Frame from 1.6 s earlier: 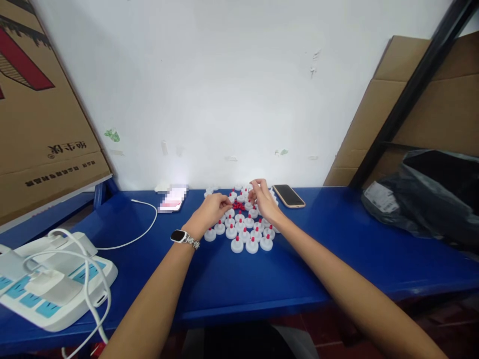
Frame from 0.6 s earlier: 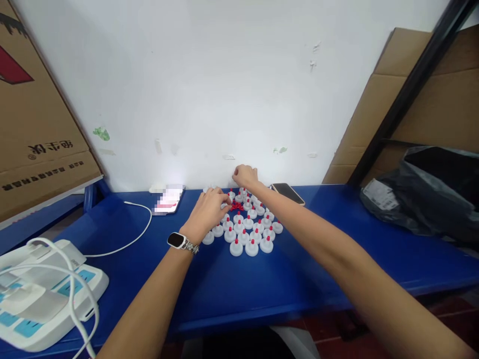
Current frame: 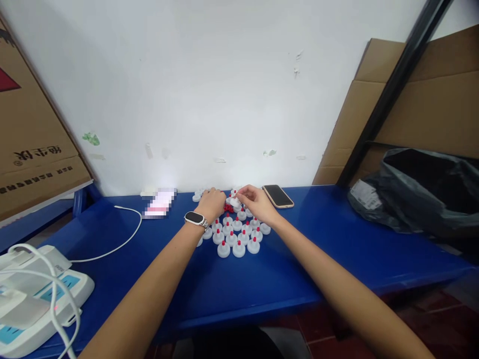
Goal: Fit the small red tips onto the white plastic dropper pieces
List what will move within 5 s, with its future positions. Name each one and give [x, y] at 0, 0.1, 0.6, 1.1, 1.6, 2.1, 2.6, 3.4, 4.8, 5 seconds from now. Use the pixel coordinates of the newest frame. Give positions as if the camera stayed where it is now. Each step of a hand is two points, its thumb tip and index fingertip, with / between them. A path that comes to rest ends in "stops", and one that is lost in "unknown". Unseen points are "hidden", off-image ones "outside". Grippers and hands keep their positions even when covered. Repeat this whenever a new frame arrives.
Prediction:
white plastic dropper piece: hidden hidden hidden hidden hidden hidden hidden [242, 192] [237, 200] [237, 204]
small red tip: hidden hidden [220, 196] [232, 200] [234, 202] [229, 201] hidden hidden hidden hidden
left hand: [222, 207]/[223, 208] [221, 206]/[223, 208] [224, 198]/[223, 199] [234, 200]/[232, 205] [237, 202]/[232, 206] [229, 201]/[229, 206] [236, 209]/[235, 213] [232, 201]/[231, 208] [229, 203]/[230, 202] [230, 203]/[231, 203]
right hand: [236, 195]/[238, 196] [237, 194]/[239, 196] [235, 194]/[232, 203] [239, 192]/[235, 203] [237, 188]/[237, 199] [261, 178]/[252, 187] [252, 184]/[245, 197] [241, 185]/[241, 190] [241, 189]/[237, 200] [240, 190]/[235, 201]

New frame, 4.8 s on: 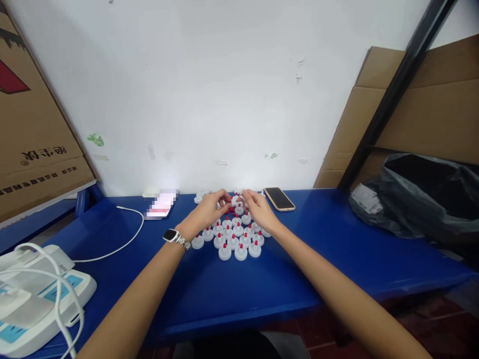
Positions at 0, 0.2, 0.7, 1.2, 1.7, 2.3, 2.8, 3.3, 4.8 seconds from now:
white plastic dropper piece: [239, 202] [239, 206] [238, 206] [236, 205] [223, 214] [205, 215] hidden hidden hidden
white plastic dropper piece: [198, 198] [198, 198] [198, 198] [198, 198] [198, 198] [197, 199] [196, 199] [201, 192] [237, 204]
small red tip: [229, 203] [231, 203] [234, 200] [233, 197] [224, 208] [205, 209] hidden hidden hidden
left hand: [231, 205]/[232, 204] [232, 205]/[233, 205] [236, 201]/[236, 203] [234, 197]/[233, 199] [226, 211]/[226, 214] [206, 203]/[208, 207] [191, 209]/[193, 211] [195, 208]/[196, 213] [228, 199]/[230, 202]
right hand: [243, 191]/[239, 202] [242, 193]/[237, 203] [239, 195]/[237, 205] [239, 191]/[235, 198] [247, 190]/[241, 202] [224, 193]/[225, 196] [197, 198]/[200, 199] [199, 192]/[200, 193] [239, 194]/[236, 203]

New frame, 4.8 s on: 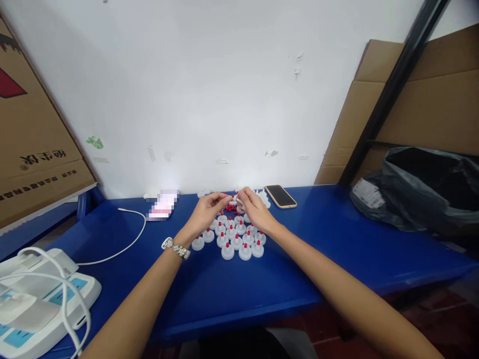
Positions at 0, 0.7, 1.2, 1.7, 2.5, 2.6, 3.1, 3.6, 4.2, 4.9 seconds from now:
white plastic dropper piece: [239, 202] [240, 206] [240, 204] [237, 206] [216, 215] [215, 215] hidden hidden hidden hidden
white plastic dropper piece: [201, 193] [201, 193] [201, 193] [201, 193] [201, 193] [201, 193] [201, 193] [201, 193] [210, 188] [244, 196]
small red tip: [230, 198] [236, 205] [237, 202] [236, 204] [217, 209] [216, 209] hidden hidden hidden hidden
left hand: [231, 198]/[232, 201] [239, 207]/[235, 208] [239, 203]/[237, 203] [240, 205]/[237, 205] [217, 210]/[219, 213] [216, 210]/[219, 213] [218, 210]/[219, 213] [197, 210]/[200, 213] [205, 206]/[206, 209] [235, 207]/[235, 211]

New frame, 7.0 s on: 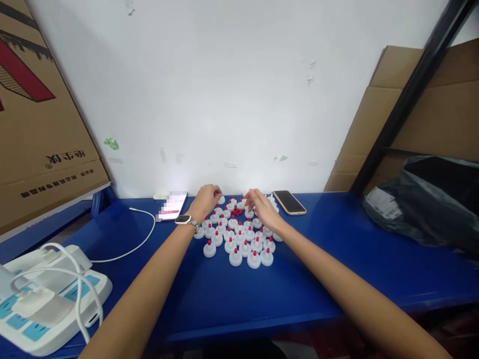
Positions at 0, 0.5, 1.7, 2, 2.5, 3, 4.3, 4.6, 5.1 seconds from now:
small red tip: hidden hidden hidden [239, 208] [238, 204] [247, 207] [249, 209] [248, 209] [240, 201]
left hand: [222, 195]/[222, 197] [211, 197]/[211, 200] [234, 209]/[236, 211] [236, 209]/[237, 211] [239, 203]/[237, 204] [247, 206]/[244, 207] [249, 210]/[244, 212] [250, 209]/[245, 210] [230, 194]/[229, 195]
right hand: [252, 190]/[246, 200] [235, 187]/[235, 192] [248, 203]/[249, 203] [249, 207]/[249, 205] [248, 202]/[245, 207] [255, 196]/[254, 206] [253, 192]/[250, 206] [255, 192]/[252, 206] [238, 202]/[240, 203]

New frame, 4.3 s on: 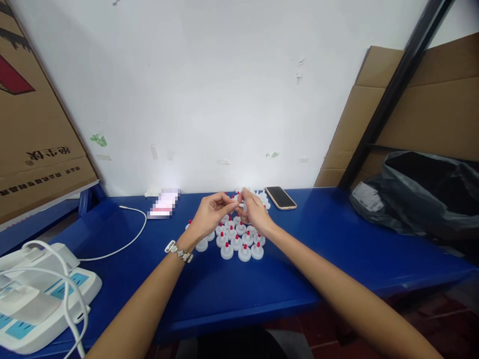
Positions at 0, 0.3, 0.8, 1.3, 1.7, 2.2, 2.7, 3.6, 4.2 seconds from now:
white plastic dropper piece: [241, 203] [240, 204] [234, 200] [225, 186] [222, 192] stops
white plastic dropper piece: hidden hidden hidden hidden hidden [243, 192] [248, 185] [242, 197] [243, 203]
small red tip: [237, 203] [237, 203] [230, 196] [224, 180] [222, 188] stops
left hand: [239, 204]/[234, 207] [239, 204]/[235, 205] [221, 190]/[220, 191] [220, 203]/[220, 205] [221, 205]/[221, 209] [230, 197]/[230, 200] [226, 203]/[226, 207] [236, 201]/[233, 201] [237, 199]/[236, 199]
right hand: [244, 187]/[240, 201] [244, 187]/[242, 202] [228, 198]/[231, 199] [225, 186]/[222, 185] [228, 184]/[228, 184] [239, 187]/[241, 188] [243, 180]/[244, 181] [245, 192]/[245, 194] [246, 190]/[244, 202]

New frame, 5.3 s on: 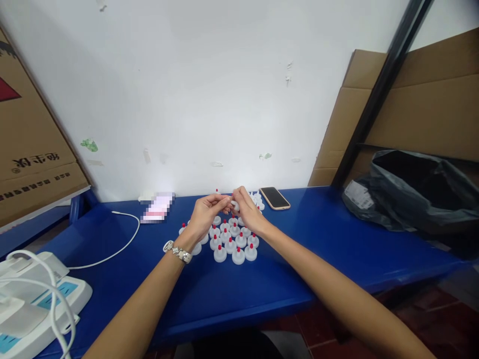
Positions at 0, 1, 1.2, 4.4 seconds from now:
white plastic dropper piece: [235, 205] [227, 191] [226, 195] hidden
small red tip: [231, 200] [226, 186] [225, 190] hidden
left hand: [230, 200]/[231, 200] [221, 208]/[221, 214] [222, 209]/[222, 214] [234, 203]/[233, 206]
right hand: [233, 192]/[234, 201] [227, 189]/[226, 188] [227, 190]/[229, 190] [236, 192]/[234, 202]

